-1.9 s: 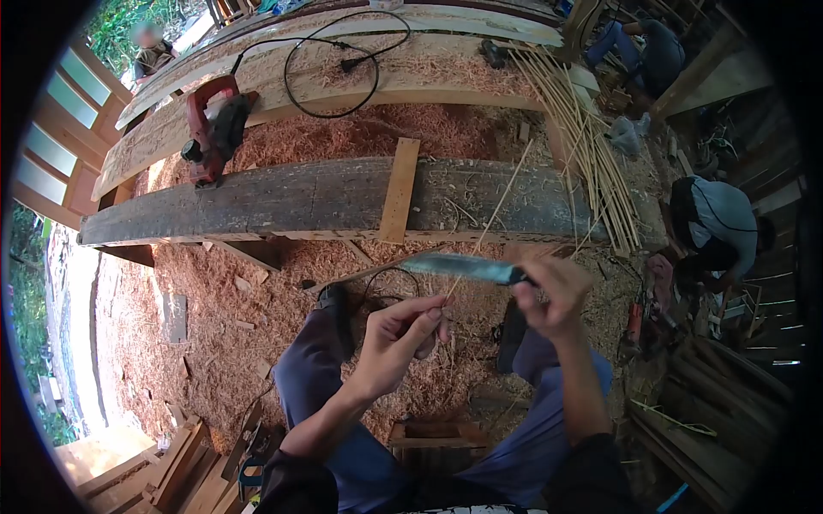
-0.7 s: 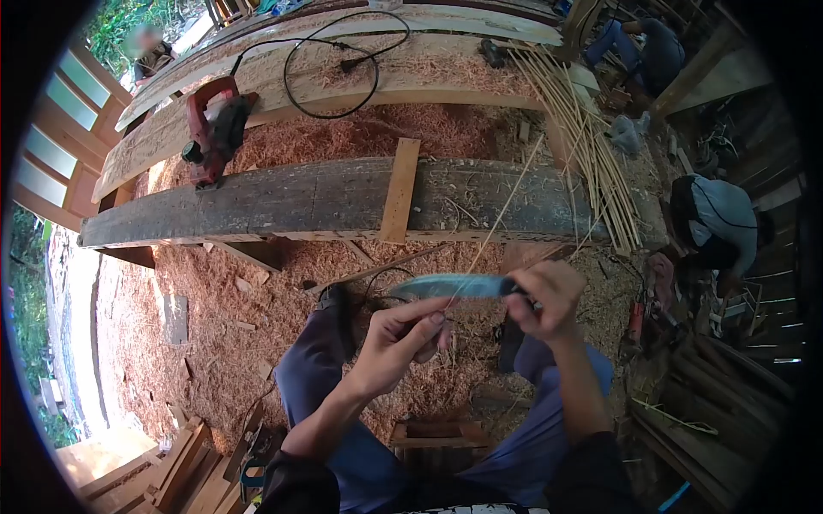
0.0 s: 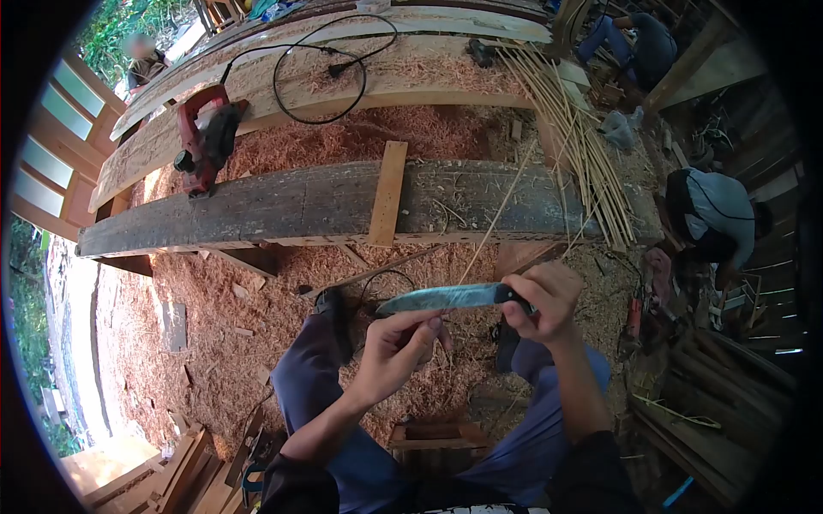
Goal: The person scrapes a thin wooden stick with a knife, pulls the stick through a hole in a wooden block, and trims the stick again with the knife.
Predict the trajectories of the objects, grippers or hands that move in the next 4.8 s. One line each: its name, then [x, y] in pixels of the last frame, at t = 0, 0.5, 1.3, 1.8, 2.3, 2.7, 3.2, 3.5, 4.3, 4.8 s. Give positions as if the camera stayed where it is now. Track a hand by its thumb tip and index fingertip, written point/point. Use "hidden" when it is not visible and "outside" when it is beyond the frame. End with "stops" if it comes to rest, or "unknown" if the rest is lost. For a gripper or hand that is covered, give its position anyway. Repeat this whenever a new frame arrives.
knife with black handle: [460, 296] [485, 275] [457, 305] [433, 313] [449, 299] [495, 261] [478, 278] [468, 272] [463, 281] [429, 325]
thin wooden stick: [489, 231] [485, 234] [480, 234] [472, 240] [470, 240] [469, 240] [472, 242] [458, 241] [456, 236] [471, 247]
left hand: [429, 322]/[449, 305] [423, 320]/[446, 310] [426, 314]/[435, 315] [424, 320]/[437, 314] [425, 317]/[439, 317] [421, 316]/[438, 305] [424, 315]/[436, 312] [424, 313]/[433, 305] [422, 318]/[433, 312] [428, 324]/[435, 322]
right hand: [494, 303]/[504, 285] [516, 285]/[525, 267] [494, 303]/[507, 285] [469, 320]/[486, 296] [484, 309]/[500, 291] [522, 279]/[531, 262] [522, 287]/[530, 278] [505, 284]/[517, 274] [498, 290]/[509, 277] [464, 325]/[485, 305]

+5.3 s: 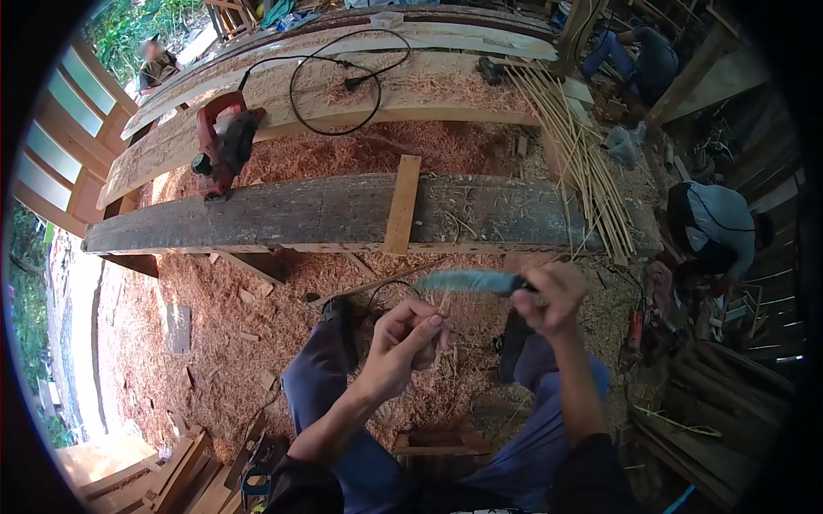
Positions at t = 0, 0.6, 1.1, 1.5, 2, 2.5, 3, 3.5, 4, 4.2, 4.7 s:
knife with black handle: [484, 281] [477, 291] [426, 302] [488, 254] [436, 315] [447, 308] [468, 290] [457, 289] [437, 319] [446, 313] [447, 305]
thin wooden stick: [460, 260] [479, 257] [451, 251] [453, 255] [459, 255] [463, 259] [450, 254] [471, 259] [468, 259] stops
left hand: [431, 317]/[441, 315] [437, 321]/[448, 325] [427, 303]/[434, 294] [429, 303]/[438, 308] [434, 307]/[445, 315] [433, 313]/[446, 318] [426, 300]/[436, 307] [440, 315]/[453, 322] [439, 324]/[447, 320] [435, 320]/[446, 324] [436, 317]/[447, 307]
right hand: [512, 288]/[523, 276] [508, 296]/[516, 283] [459, 311]/[463, 284] [514, 271]/[517, 251] [477, 308]/[484, 288] [474, 312]/[489, 288] [495, 295]/[512, 272] [487, 295]/[499, 273] [464, 324]/[481, 297] [473, 316]/[490, 293] [480, 305]/[491, 289]

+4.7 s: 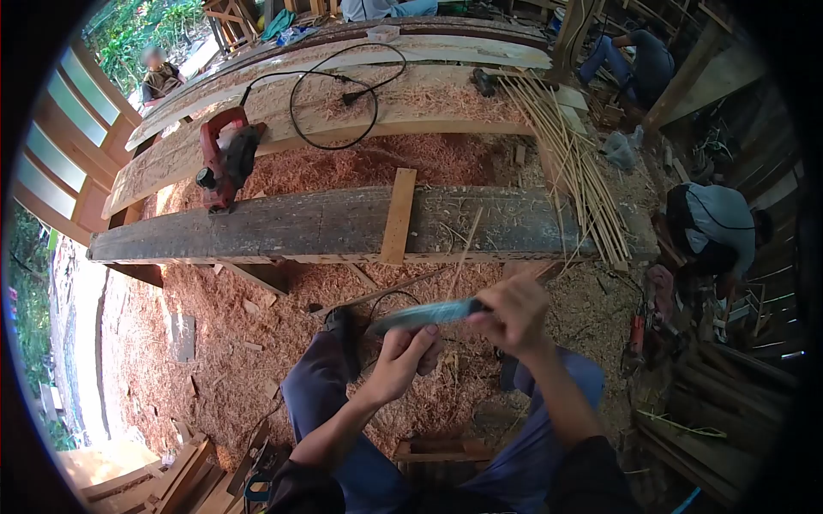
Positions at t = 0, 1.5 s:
knife with black handle: [440, 312] [422, 301]
thin wooden stick: [458, 272] [439, 271]
right hand: [471, 312]/[484, 296] [452, 305]/[467, 287]

